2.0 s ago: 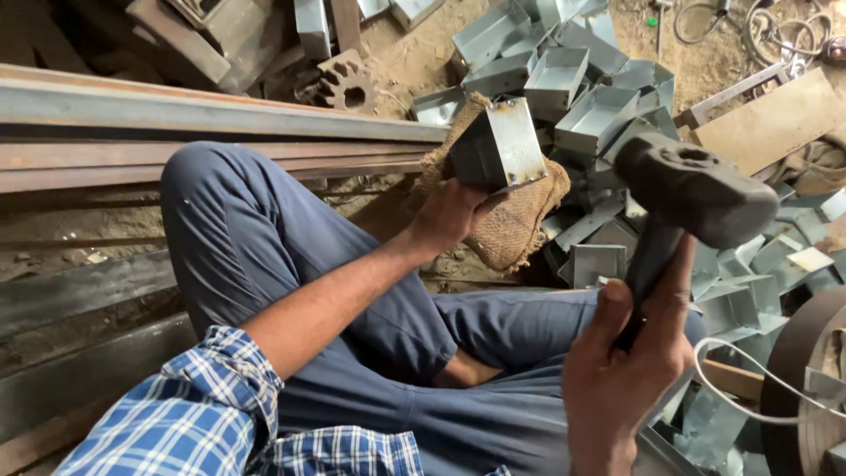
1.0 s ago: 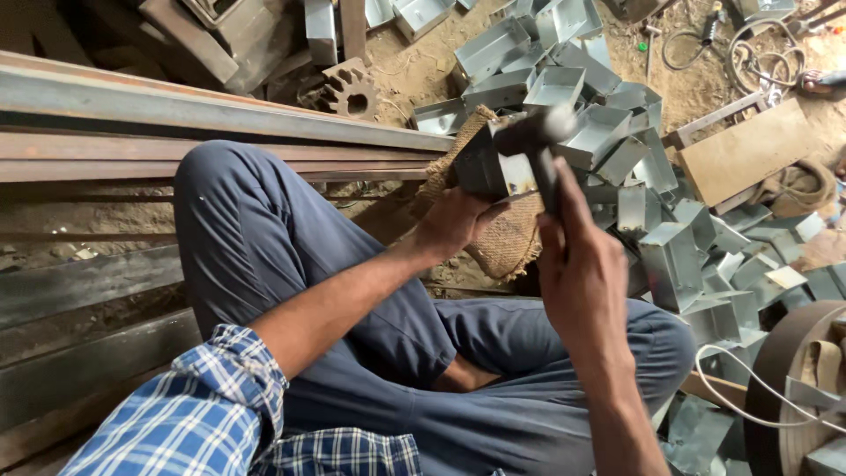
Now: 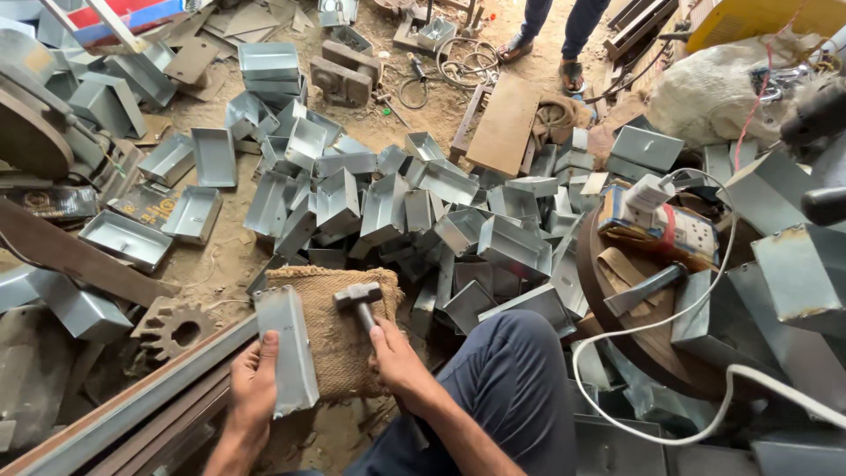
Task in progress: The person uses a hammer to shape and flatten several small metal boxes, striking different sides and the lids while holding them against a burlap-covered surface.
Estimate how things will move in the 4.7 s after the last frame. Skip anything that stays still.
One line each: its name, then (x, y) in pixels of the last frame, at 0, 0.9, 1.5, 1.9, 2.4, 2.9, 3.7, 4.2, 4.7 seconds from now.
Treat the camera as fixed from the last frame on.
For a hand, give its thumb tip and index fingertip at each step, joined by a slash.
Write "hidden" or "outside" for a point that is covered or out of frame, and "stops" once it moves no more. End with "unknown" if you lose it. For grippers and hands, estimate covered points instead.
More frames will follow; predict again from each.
small steel hammer: (365, 315) (375, 345) (349, 323) stops
left hand: (268, 337)/(288, 356) (295, 333)/(297, 328) (272, 333)/(282, 328) (275, 334)/(283, 325) (275, 335)/(286, 327) (268, 332)/(285, 317) (274, 334)/(285, 319) stops
right hand: (374, 328)/(372, 312) (397, 305)/(438, 273) (346, 366)/(364, 315) stops

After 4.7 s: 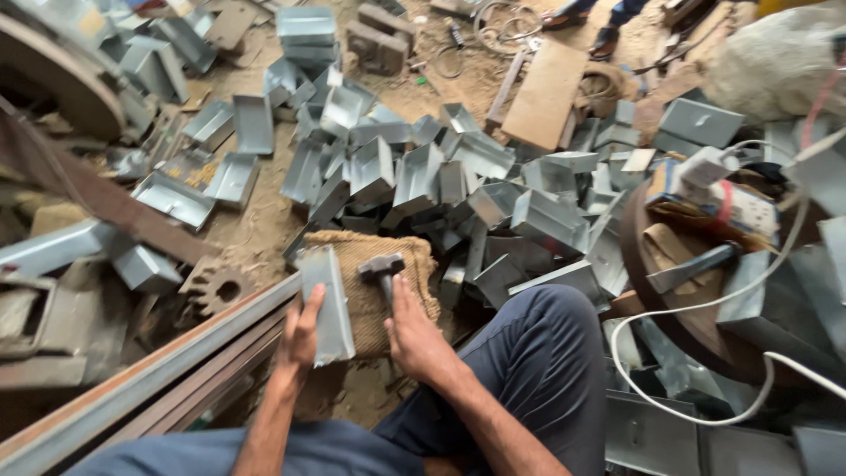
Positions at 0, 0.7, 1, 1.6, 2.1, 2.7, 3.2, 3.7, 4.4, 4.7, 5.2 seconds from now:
small steel hammer: (386, 283) (388, 281) (387, 283) (383, 283) (384, 282) (384, 284) (403, 334) (403, 334) (396, 302) (406, 304) (401, 256)
small open galvanized metal box: (325, 304) (328, 304) (329, 306) (325, 307) (325, 305) (327, 307) (326, 310) (350, 300) (339, 310) (346, 287) (348, 279)
left hand: (316, 289)/(332, 280) (318, 289)/(332, 286) (316, 290)/(329, 283) (310, 288)/(331, 284) (307, 287)/(320, 275) (308, 289)/(318, 277) (312, 290)/(326, 276) (354, 298)/(343, 258) (308, 304)/(300, 284) (317, 268)/(307, 263) (319, 261)/(313, 255)
right hand: (389, 321)/(401, 277) (389, 320)/(403, 275) (388, 322)/(402, 277) (386, 321)/(398, 278) (387, 321)/(399, 277) (383, 323)/(400, 276) (457, 98)/(570, 30) (371, 295)/(382, 265) (383, 324)/(406, 271) (401, 299)/(403, 277) (415, 291)/(415, 233)

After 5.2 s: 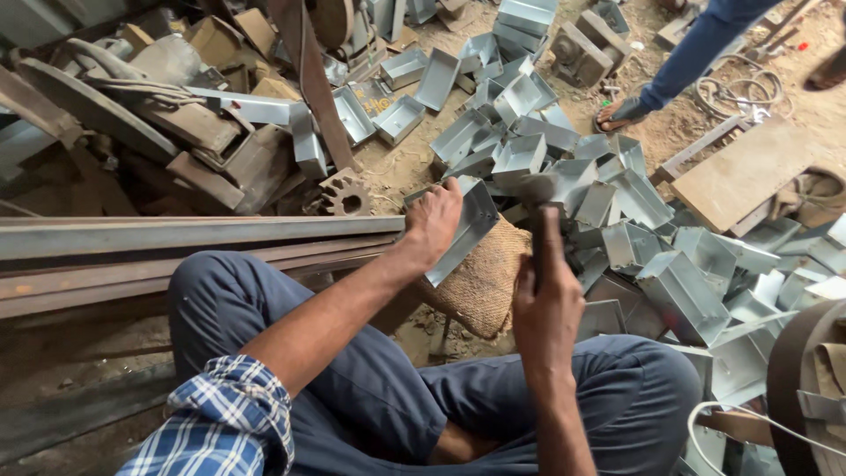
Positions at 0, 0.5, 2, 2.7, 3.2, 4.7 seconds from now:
small steel hammer: (539, 212) (496, 249) (489, 231) (496, 213) (500, 216) (482, 231)
small open galvanized metal box: (459, 229) (451, 211) (455, 251) (451, 249) (452, 252) (457, 245)
left hand: (445, 201)/(443, 194) (449, 205)/(439, 169) (438, 269)/(425, 250) (440, 261)/(425, 247) (438, 263)/(425, 255) (405, 226)/(395, 234)
right hand: (523, 256)/(555, 207) (491, 277)/(504, 250) (462, 293)/(476, 251) (461, 290)/(479, 245) (461, 290)/(479, 248) (505, 276)/(521, 264)

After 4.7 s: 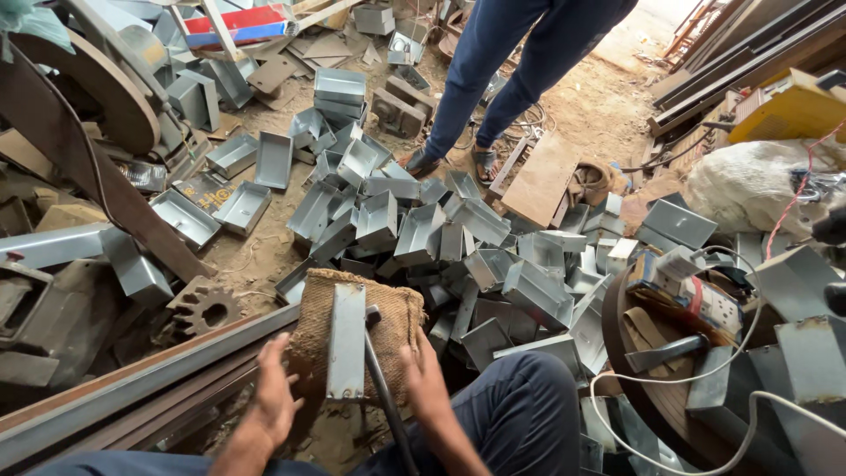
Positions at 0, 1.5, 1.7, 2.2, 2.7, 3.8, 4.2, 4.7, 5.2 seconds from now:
left hand: (283, 335)/(275, 342) (315, 338)/(321, 340) (317, 334)/(324, 341) (326, 336)/(332, 342) (322, 338)/(329, 342) (322, 348)/(319, 335) (312, 346)/(319, 332) (318, 347)/(318, 331) (319, 341)/(317, 325)
right hand: (403, 345)/(414, 324) (442, 276)/(494, 233) (501, 210)/(615, 167) (389, 339)/(406, 296) (437, 270)/(455, 234) (372, 354)/(380, 326) stops

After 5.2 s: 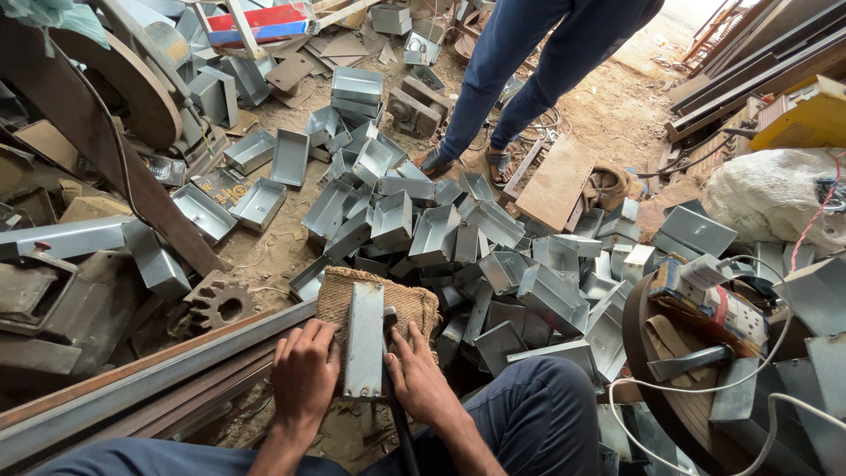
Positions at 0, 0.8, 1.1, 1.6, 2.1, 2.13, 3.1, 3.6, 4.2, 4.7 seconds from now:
small steel hammer: (390, 344) (394, 331) (408, 306) (399, 323) (409, 323) (406, 328) (385, 338) (395, 364) stops
small open galvanized metal box: (365, 340) (365, 332) (372, 326) (375, 328) (317, 287) (313, 289) (312, 321) (313, 321) (327, 333) (345, 317)
left hand: (337, 342)/(335, 325) (362, 347)/(346, 340) (365, 344)/(353, 341) (364, 342)/(351, 335) (269, 311)/(313, 306) (267, 311)/(311, 304) (317, 306)/(311, 291) (303, 306)/(321, 302) (313, 319)/(330, 314) (363, 343)/(311, 299)
right hand: (390, 356)/(397, 330) (401, 363)/(400, 322) (414, 359)/(416, 312) (402, 361)/(399, 319) (406, 362)/(413, 316) (404, 367)/(412, 318) (383, 368)/(395, 321) (442, 225)/(493, 175) (388, 319)/(406, 269) (382, 367)/(401, 310)

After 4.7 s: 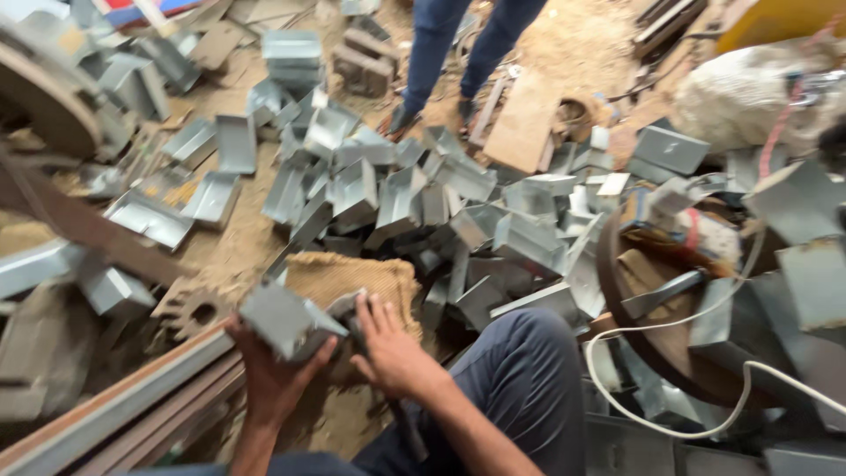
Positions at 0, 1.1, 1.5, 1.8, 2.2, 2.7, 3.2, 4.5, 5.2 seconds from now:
small steel hammer: (360, 337) (360, 337) (360, 337) (350, 344) (361, 335) (358, 337) (354, 331) (406, 257) (347, 315)
small open galvanized metal box: (291, 323) (280, 326) (276, 313) (269, 311) (229, 365) (250, 361) (272, 323) (296, 309) (260, 302)
left hand: (323, 343)/(259, 307) (319, 352)/(245, 309) (321, 338)/(243, 298) (310, 340)/(231, 298) (134, 366)/(243, 297) (164, 358)/(269, 308) (226, 313)/(287, 304) (321, 313)/(266, 279) (220, 312)/(251, 313)
right hand: (354, 361)/(365, 298) (384, 217)/(427, 151) (355, 329)/(378, 272) (358, 361)/(370, 322) (368, 358)/(381, 317) (363, 359)/(372, 335) (366, 344)/(361, 329) (408, 307)/(436, 251) (361, 338)/(357, 301)

